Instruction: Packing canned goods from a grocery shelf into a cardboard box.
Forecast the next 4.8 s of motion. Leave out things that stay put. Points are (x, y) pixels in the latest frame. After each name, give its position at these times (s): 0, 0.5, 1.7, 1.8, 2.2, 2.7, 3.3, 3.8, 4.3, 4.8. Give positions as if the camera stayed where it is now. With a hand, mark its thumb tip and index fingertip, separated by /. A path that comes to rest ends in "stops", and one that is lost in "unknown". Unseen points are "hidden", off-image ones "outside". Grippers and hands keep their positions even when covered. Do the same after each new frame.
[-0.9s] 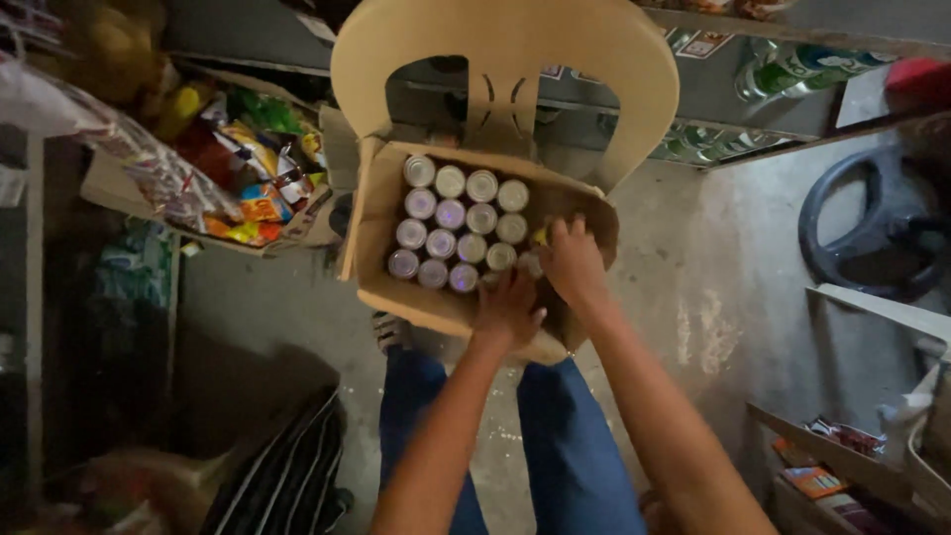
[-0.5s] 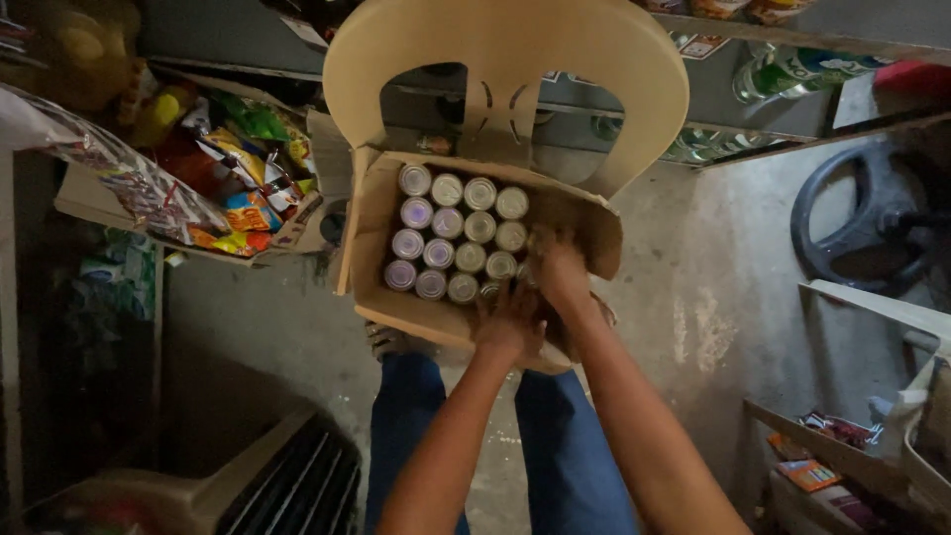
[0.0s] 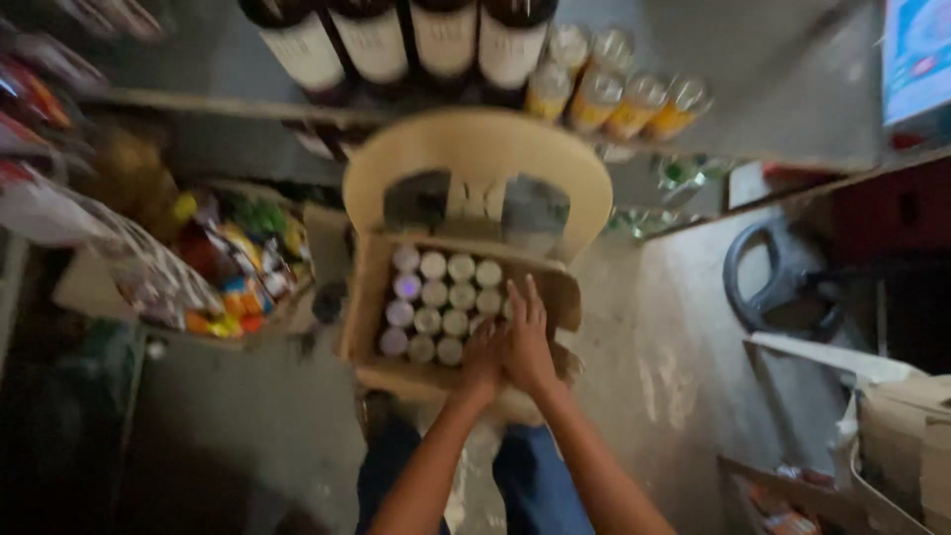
yellow-labeled food can: (522, 298) (527, 325) stops
yellow-labeled food can: hidden outside (551, 298) (551, 294) (526, 270) (526, 298) stops
yellow-labeled food can: hidden hidden hidden hidden hidden hidden hidden outside hidden (549, 376)
left hand: (516, 341)/(505, 320) (403, 44)/outside (511, 340)/(512, 310) (513, 350)/(511, 315) (519, 351)/(521, 322) (516, 349)/(513, 310) (438, 156)/(434, 42) (402, 132)/(370, 11) (476, 212)/(441, 104) (541, 377)/(539, 332)
right hand: (506, 334)/(515, 285) (405, 25)/outside (543, 314)/(560, 288) (545, 313)/(558, 282) (529, 287)/(539, 258) (521, 326)/(523, 300) (467, 119)/(447, 27) outside (477, 217)/(491, 201) (542, 387)/(554, 340)

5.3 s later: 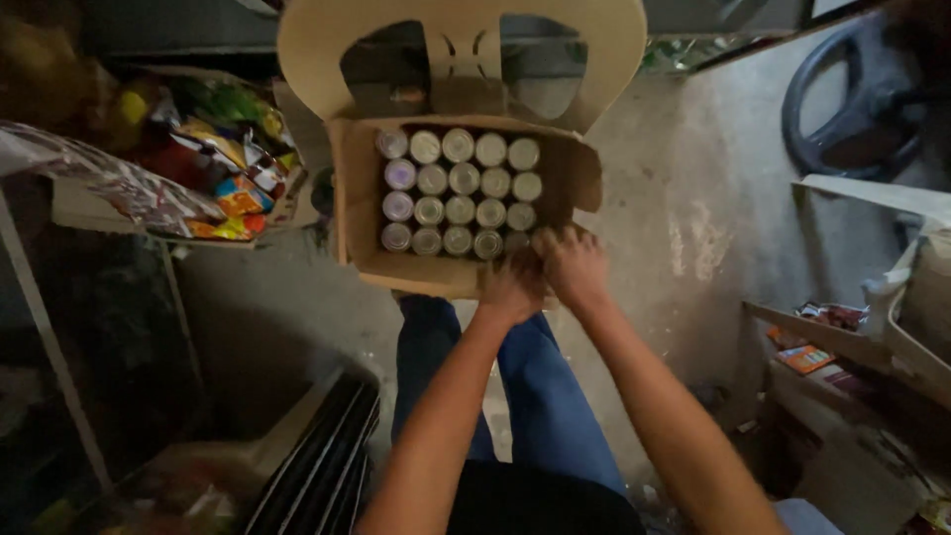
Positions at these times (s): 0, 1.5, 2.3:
yellow-labeled food can: (544, 256) (528, 271) (518, 468)
left hand: (547, 288)/(543, 257) (520, 291)/(514, 256) outside
right hand: (546, 258)/(543, 234) (525, 299)/(541, 259) unknown

